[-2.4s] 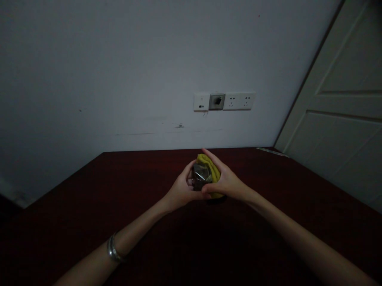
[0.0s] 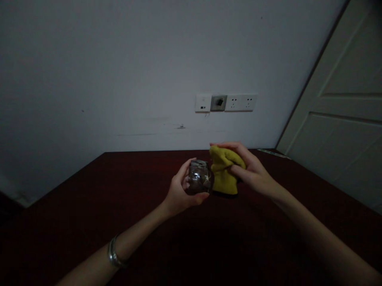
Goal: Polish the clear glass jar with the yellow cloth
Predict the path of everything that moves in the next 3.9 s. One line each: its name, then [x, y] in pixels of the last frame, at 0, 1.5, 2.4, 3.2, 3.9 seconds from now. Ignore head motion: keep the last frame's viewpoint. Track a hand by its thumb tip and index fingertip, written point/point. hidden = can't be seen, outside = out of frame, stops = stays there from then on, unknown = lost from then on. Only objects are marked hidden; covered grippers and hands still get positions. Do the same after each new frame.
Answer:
clear glass jar: [199, 176] [201, 183] [202, 185] [199, 180] [198, 183]
yellow cloth: [225, 168] [225, 175] [227, 176] [217, 177] [211, 180]
left hand: [210, 197]/[197, 160] [214, 207]/[201, 164] [213, 211]/[203, 164] [212, 201]/[200, 162] [212, 203]/[201, 163]
right hand: [228, 168]/[219, 147] [216, 177]/[208, 167] [215, 178]/[207, 171] [212, 185]/[202, 168] [207, 190]/[197, 180]

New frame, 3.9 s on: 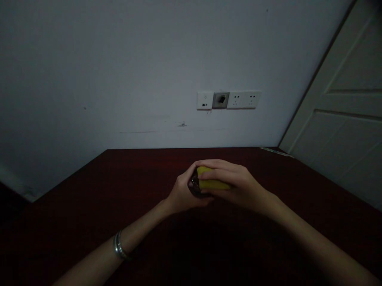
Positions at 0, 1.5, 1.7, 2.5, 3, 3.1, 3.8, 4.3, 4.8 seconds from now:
clear glass jar: [199, 182] [202, 178] [198, 174] [204, 178] [203, 177] [203, 177] [201, 180] [203, 181] [208, 182]
yellow cloth: [212, 180] [217, 175] [210, 174] [220, 176] [220, 178] [221, 178] [214, 179] [216, 176] [225, 177]
left hand: [213, 201]/[202, 162] [214, 195]/[201, 162] [210, 190]/[198, 161] [215, 198]/[202, 163] [213, 197]/[202, 162] [213, 198]/[203, 163] [216, 200]/[204, 164] [220, 201]/[205, 164] [219, 207]/[205, 166]
right hand: [207, 189]/[198, 179] [205, 178]/[203, 171] [204, 183]/[198, 175] [210, 164]/[207, 161] [209, 168]/[208, 162] [210, 168]/[208, 162] [207, 186]/[199, 176] [208, 184]/[200, 175] [213, 171]/[209, 165]

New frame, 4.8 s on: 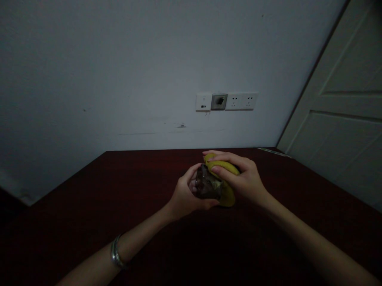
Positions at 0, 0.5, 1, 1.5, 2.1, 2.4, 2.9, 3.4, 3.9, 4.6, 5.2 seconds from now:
clear glass jar: [207, 182] [208, 184] [205, 182] [202, 178] [205, 179] [203, 175] [203, 177] [200, 178] [200, 180] [203, 174] [201, 173]
yellow cloth: [223, 176] [226, 178] [222, 176] [218, 178] [225, 177] [224, 176] [222, 176] [213, 179] [212, 182] [220, 177] [215, 174]
left hand: [218, 206]/[205, 166] [218, 210]/[206, 167] [220, 208]/[205, 165] [215, 201]/[203, 165] [216, 203]/[206, 164] [215, 193]/[205, 165] [218, 199]/[206, 165] [217, 195]/[204, 164] [217, 197]/[206, 166] [210, 181]/[205, 168] [207, 172]/[207, 171]
right hand: [212, 170]/[208, 165] [214, 169]/[211, 165] [210, 179]/[205, 171] [210, 188]/[203, 178] [216, 182]/[210, 171] [214, 181]/[208, 171] [211, 182]/[205, 174] [207, 184]/[199, 182] [207, 188]/[198, 185] [209, 188]/[207, 151] [201, 191]/[205, 154]

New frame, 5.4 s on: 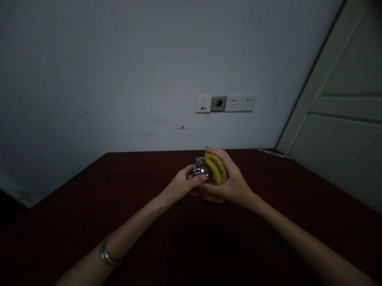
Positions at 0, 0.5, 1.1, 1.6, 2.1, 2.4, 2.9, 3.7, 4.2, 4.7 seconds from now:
clear glass jar: [202, 172] [202, 174] [202, 174] [204, 181] [200, 179] [201, 177] [201, 177] [203, 179] [205, 183] [203, 184]
yellow cloth: [215, 174] [217, 177] [216, 175] [221, 177] [215, 171] [214, 171] [216, 180] [215, 173] [223, 182] [211, 179]
left hand: [208, 177]/[206, 170] [214, 194]/[206, 168] [215, 193]/[203, 166] [219, 201]/[206, 165] [216, 197]/[201, 162] [214, 193]/[200, 164] [213, 194]/[202, 167] [216, 198]/[204, 166] [217, 204]/[203, 166] [216, 202]/[204, 168]
right hand: [202, 184]/[206, 152] [202, 179]/[205, 153] [205, 179]/[202, 157] [212, 166]/[201, 159] [206, 179]/[198, 168] [204, 176]/[198, 167] [207, 166]/[201, 161] [206, 178]/[200, 173] [207, 166]/[202, 165] [204, 187]/[196, 184]

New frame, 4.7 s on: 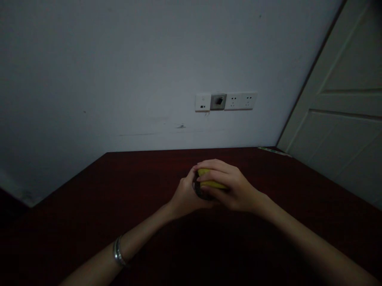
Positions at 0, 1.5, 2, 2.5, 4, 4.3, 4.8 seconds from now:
clear glass jar: [204, 184] [202, 176] [205, 179] [205, 178] [202, 182] stops
yellow cloth: [213, 180] [212, 176] [221, 178] [222, 177] [209, 182] [215, 178] [215, 176]
left hand: [217, 202]/[204, 168] [216, 192]/[206, 168] [219, 201]/[207, 170] stops
right hand: [206, 188]/[197, 184] [207, 185]/[197, 178] [211, 174]/[205, 168] [213, 173]/[206, 167] [209, 188]/[197, 184] [207, 184]/[197, 179] [206, 183]/[197, 179]

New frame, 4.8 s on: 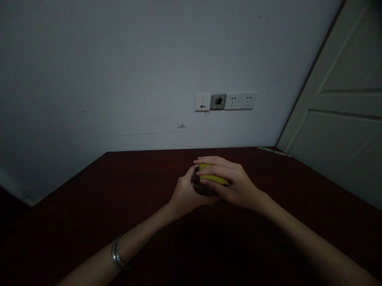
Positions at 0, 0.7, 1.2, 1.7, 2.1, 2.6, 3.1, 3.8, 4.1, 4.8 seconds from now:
clear glass jar: [203, 180] [204, 181] [206, 181] [205, 178] [208, 180] [196, 169] [197, 170] [198, 173] [197, 172] [201, 176]
yellow cloth: [214, 176] [215, 173] [219, 173] [220, 174] [227, 180] [215, 176] [214, 176] [212, 180] [210, 180] [218, 176]
left hand: [217, 198]/[205, 168] [217, 198]/[202, 165] [219, 201]/[204, 166] [222, 199]/[208, 170] [223, 206]/[209, 165] [206, 175]/[207, 170] [209, 179]/[207, 172] [210, 191]/[205, 165] [208, 188]/[201, 165] [212, 195]/[200, 164]
right hand: [205, 183]/[196, 178] [205, 180]/[196, 173] [207, 175]/[199, 170] [210, 178]/[200, 171] [215, 162]/[207, 157] [199, 193]/[202, 151] [199, 187]/[203, 150] [201, 176]/[205, 149] [205, 168]/[203, 150] [211, 160]/[209, 156]

